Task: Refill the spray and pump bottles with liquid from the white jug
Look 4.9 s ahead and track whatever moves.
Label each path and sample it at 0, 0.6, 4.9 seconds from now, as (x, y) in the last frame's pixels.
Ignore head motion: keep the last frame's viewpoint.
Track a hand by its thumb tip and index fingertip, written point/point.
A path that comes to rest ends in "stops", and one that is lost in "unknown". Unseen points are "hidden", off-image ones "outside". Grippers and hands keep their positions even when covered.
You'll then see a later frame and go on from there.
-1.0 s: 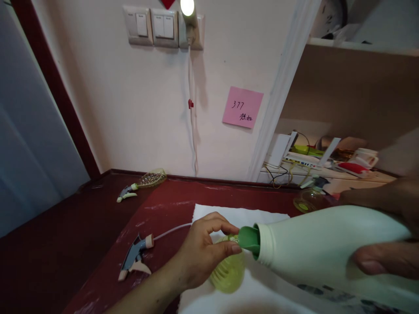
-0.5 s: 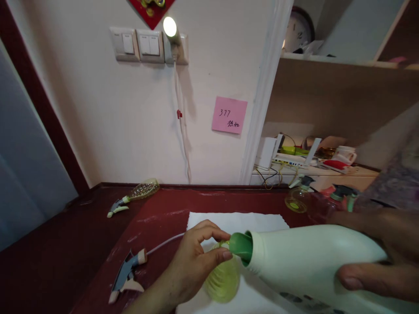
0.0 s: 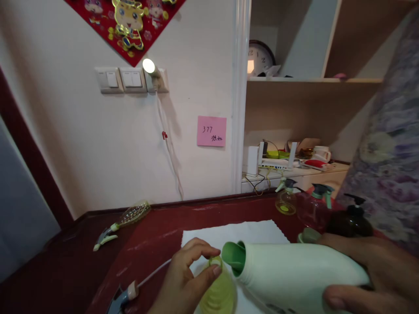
white jug with green spout: hidden (318, 245) (253, 232)
left hand: (222, 265)/(222, 258) (220, 262)/(218, 251) (222, 293)/(210, 251)

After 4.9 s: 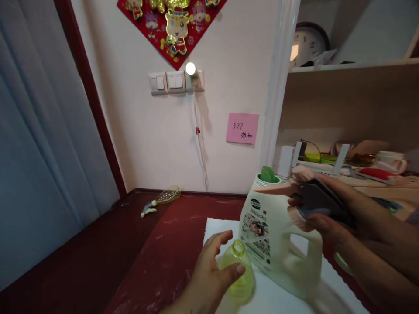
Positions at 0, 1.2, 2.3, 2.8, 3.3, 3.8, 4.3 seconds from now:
left hand: (244, 268)/(233, 235) (248, 277)/(239, 243) (239, 272)/(230, 242) (233, 256)/(227, 239) (236, 245)/(233, 238) (242, 242)/(236, 237) (240, 243)/(234, 236)

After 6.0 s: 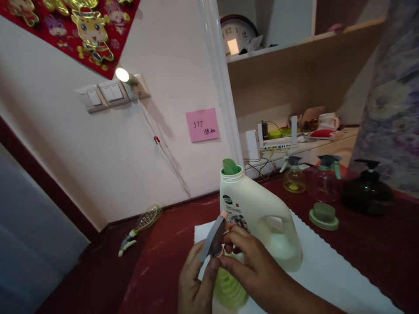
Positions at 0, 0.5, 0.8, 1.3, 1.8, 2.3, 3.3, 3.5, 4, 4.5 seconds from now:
gray and pink trigger spray head: (215, 238) (210, 247) (212, 237) (221, 249) (211, 242) (215, 242) (218, 241) (218, 242) (216, 240) (215, 240)
left hand: (215, 256)/(217, 238) (218, 252)/(224, 242) (220, 252)/(225, 245) (220, 254)/(226, 245) (220, 256)/(223, 239) (221, 256)/(224, 239) (216, 253)/(220, 242) (215, 253)/(220, 244) (215, 254)/(221, 245) (215, 255)/(213, 244)
right hand: (220, 257)/(216, 254) (216, 245)/(210, 236) (213, 244)/(215, 242) (231, 241)/(202, 253) (213, 248)/(210, 242) (228, 251)/(220, 247) (218, 255)/(215, 258) (216, 259)/(221, 259) (217, 256)/(216, 263) (219, 254)/(215, 254)

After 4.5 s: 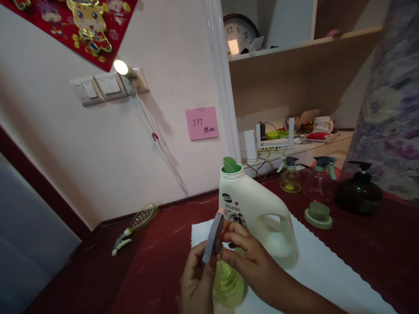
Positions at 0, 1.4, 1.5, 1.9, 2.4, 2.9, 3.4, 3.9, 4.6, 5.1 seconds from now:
gray and pink trigger spray head: (214, 238) (215, 237) (215, 237) (216, 237) (217, 240) (218, 241) (220, 245) (221, 244) (218, 248) (215, 252)
left hand: (214, 253)/(211, 242) (216, 250)/(216, 237) (217, 251)/(217, 237) (215, 254)/(215, 239) (213, 253)/(209, 248) (212, 250)/(214, 244) (208, 252)/(206, 246) (213, 252)/(212, 249) (216, 254)/(221, 243) (214, 257)/(222, 248)
right hand: (219, 252)/(214, 252) (226, 252)/(228, 211) (231, 252)/(235, 220) (225, 259)/(219, 237) (218, 253)/(212, 239) (218, 255)/(211, 237) (218, 255)/(215, 245) (226, 253)/(214, 235) (231, 253)/(211, 247) (220, 246)/(215, 249)

